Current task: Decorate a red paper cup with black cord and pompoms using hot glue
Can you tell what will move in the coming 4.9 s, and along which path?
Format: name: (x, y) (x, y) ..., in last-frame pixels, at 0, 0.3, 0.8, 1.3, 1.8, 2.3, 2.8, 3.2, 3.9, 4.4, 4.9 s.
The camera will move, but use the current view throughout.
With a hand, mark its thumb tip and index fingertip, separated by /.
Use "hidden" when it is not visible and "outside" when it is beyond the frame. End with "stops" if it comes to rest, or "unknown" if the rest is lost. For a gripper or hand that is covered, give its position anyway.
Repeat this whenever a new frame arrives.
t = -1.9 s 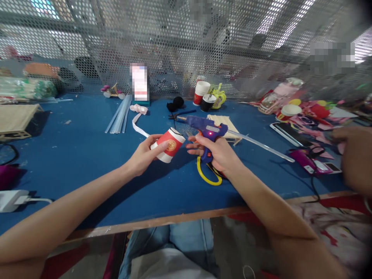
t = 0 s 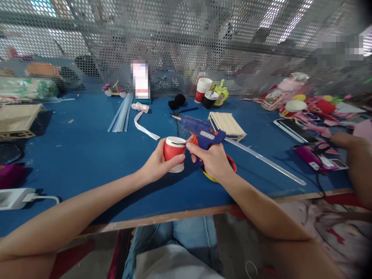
red and white paper cup with gold emblem: (175, 153) (175, 152) (165, 143) stops
blue hot glue gun: (203, 133) (207, 133) (205, 142) (205, 142) (205, 144) (205, 145) (205, 146) (206, 144) (204, 147) (214, 139) (207, 143)
black cord: (180, 143) (179, 141) (170, 131) stops
left hand: (184, 156)/(177, 143) (183, 153)/(175, 143) (171, 141)/(165, 135) (172, 144)/(165, 134) (172, 143)/(165, 134) (172, 144)/(165, 134) (171, 144)/(165, 133) (171, 144)/(165, 134) (173, 146)/(167, 134) (171, 145)/(168, 135) (170, 144)/(168, 135)
right hand: (189, 142)/(189, 143) (193, 141)/(190, 142) (192, 150)/(196, 150) (194, 150)/(195, 149) (195, 151)/(194, 150) (194, 152)/(193, 151) (195, 152)/(193, 152) (195, 151)/(194, 151) (194, 152)/(193, 153) (196, 148)/(198, 152) (193, 152)/(196, 152)

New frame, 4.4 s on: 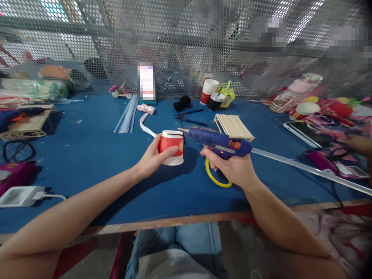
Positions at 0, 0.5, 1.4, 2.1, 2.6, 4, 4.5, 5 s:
blue hot glue gun: (222, 143) (214, 147) (219, 142) (216, 143) (217, 143) (216, 143) (216, 144) (216, 147)
left hand: (177, 147)/(174, 137) (176, 147)/(174, 137) (178, 150)/(176, 131) (178, 150)/(176, 129) (178, 150)/(178, 131) (174, 153)/(179, 134) stops
right hand: (203, 151)/(205, 155) (200, 155)/(203, 155) (203, 151)/(204, 157) (201, 153)/(206, 163) stops

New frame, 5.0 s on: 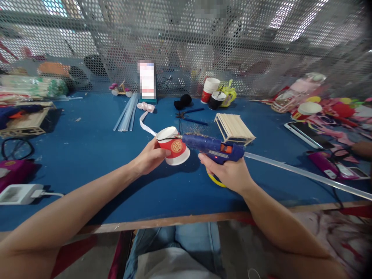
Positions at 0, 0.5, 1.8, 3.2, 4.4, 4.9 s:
blue hot glue gun: (216, 147) (215, 148) (219, 141) (218, 143) (231, 120) (239, 124)
black cord: (171, 138) (171, 137) (172, 137) (172, 138) (173, 135) (180, 141)
left hand: (172, 153)/(177, 132) (172, 153)/(178, 134) (172, 152)/(179, 134) (170, 154)/(178, 135) (171, 150)/(176, 131) (172, 156)/(182, 140)
right hand: (200, 155)/(206, 163) (200, 156)/(205, 165) (202, 152)/(208, 162) (202, 152)/(210, 165) (233, 123)/(245, 123) (187, 142)/(181, 135)

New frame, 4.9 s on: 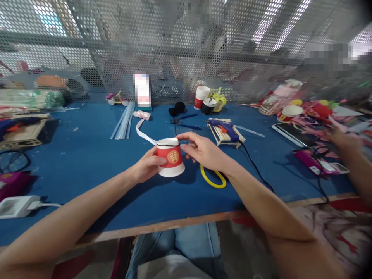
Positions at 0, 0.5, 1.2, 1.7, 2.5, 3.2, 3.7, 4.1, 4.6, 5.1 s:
red and white paper cup with gold emblem: (170, 157) (169, 161) (170, 160) (171, 161) (172, 162) (172, 163) stops
black cord: (174, 146) (179, 149) (182, 149) (182, 148) (183, 148) (179, 150) stops
left hand: (168, 160)/(177, 144) (175, 158)/(178, 152) (174, 158)/(176, 151) (173, 160)/(177, 153) (175, 161)/(178, 153) (175, 162)/(179, 153) (174, 161)/(178, 154) (174, 160)/(177, 155) stops
right hand: (181, 146)/(176, 140) (181, 151)/(185, 154) (185, 150)/(186, 152) (186, 150)/(187, 153) (188, 149)/(188, 153) (185, 151)/(179, 149) (184, 151)/(179, 151) (184, 153)/(181, 153) (185, 151)/(180, 150) (183, 151)/(179, 153)

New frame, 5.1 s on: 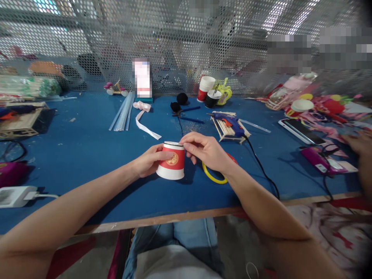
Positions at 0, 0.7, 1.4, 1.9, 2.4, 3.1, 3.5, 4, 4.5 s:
red and white paper cup with gold emblem: (172, 160) (173, 159) (178, 164) (179, 164) (179, 164) (179, 163) (176, 160) (174, 158) (173, 155)
left hand: (175, 155)/(180, 151) (174, 153)/(180, 142) (169, 148)/(174, 148) (168, 150)/(173, 150) (169, 151)/(173, 150) (170, 149)/(173, 148) (181, 163)/(178, 144) (179, 159)/(175, 139) (178, 157)/(172, 136)
right hand: (184, 145)/(180, 147) (186, 144)/(184, 145) (189, 146)/(188, 147) (188, 146)/(187, 148) (187, 146)/(186, 148) (187, 146)/(186, 147) (186, 147)/(183, 150) (184, 150)/(178, 143) (185, 149)/(184, 150)

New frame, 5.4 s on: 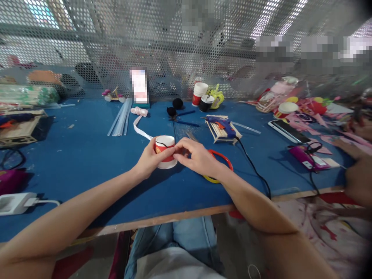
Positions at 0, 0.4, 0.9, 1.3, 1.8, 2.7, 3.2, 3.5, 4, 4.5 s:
blue hot glue gun: (224, 126) (222, 124) (228, 114) (216, 122) (199, 144) (197, 147) (197, 148) (198, 147) (196, 148) (199, 147)
right hand: (177, 154)/(176, 152) (227, 125)/(228, 124) (227, 126)/(231, 121) (207, 131)/(209, 133) (189, 153)/(190, 153) (190, 156)/(189, 156) (190, 156)/(191, 157) (191, 155)/(191, 156) (188, 156)/(195, 158) (192, 154)/(193, 155)

